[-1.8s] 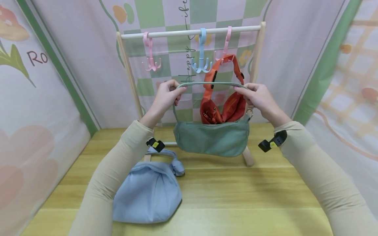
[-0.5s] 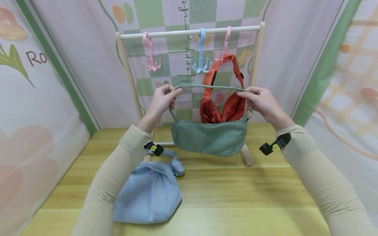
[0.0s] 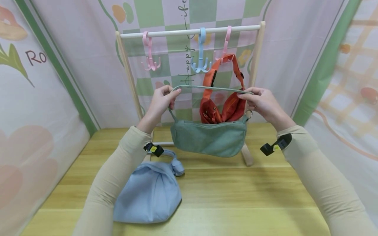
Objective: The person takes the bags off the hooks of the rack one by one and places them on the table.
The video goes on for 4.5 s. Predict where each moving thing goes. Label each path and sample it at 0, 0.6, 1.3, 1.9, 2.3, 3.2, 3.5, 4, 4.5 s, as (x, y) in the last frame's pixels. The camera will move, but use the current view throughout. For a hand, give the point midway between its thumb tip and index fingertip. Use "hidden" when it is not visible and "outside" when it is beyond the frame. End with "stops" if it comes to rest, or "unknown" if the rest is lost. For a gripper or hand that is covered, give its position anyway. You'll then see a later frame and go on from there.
left hand: (185, 93) (184, 94) (182, 94) (179, 94) (176, 95) (175, 97) (175, 98) (175, 101) (178, 101)
right hand: (246, 95) (248, 96) (252, 96) (251, 97) (251, 97) (251, 102) stops

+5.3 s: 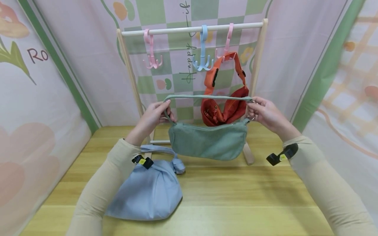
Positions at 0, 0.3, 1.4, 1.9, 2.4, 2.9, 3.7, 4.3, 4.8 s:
green shoulder bag: (208, 142) (208, 145) (215, 154) (215, 160) (214, 165) (214, 170) (213, 170) (213, 170) (214, 176)
left hand: (178, 107) (178, 109) (185, 117) (185, 122) (185, 127) (186, 133) (186, 137) (188, 139) (188, 143)
right hand: (254, 104) (254, 106) (257, 113) (255, 117) (253, 121) (253, 125) (250, 132) (248, 135) (247, 141)

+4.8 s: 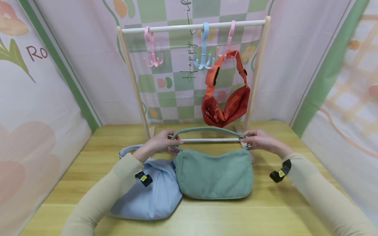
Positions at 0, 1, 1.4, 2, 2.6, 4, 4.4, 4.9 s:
green shoulder bag: (214, 176) (214, 183) (213, 184) (214, 187) stops
left hand: (189, 142) (187, 148) (186, 148) (185, 151) (184, 151) (184, 155) stops
right hand: (249, 140) (248, 150) (246, 153) (246, 159) (245, 160) (248, 162) stops

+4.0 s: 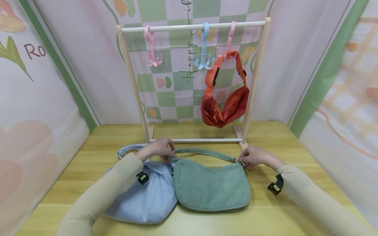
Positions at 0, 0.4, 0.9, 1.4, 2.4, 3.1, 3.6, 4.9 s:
left hand: (183, 155) (183, 155) (184, 155) (184, 153) (186, 142) (189, 119) (192, 111) (197, 90)
right hand: (247, 162) (247, 162) (249, 162) (250, 161) (253, 151) (259, 132) (261, 119) (260, 75)

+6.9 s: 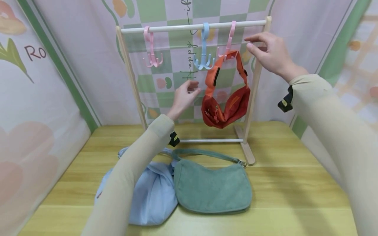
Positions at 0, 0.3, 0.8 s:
right hand: (255, 43) (256, 36) (258, 25)

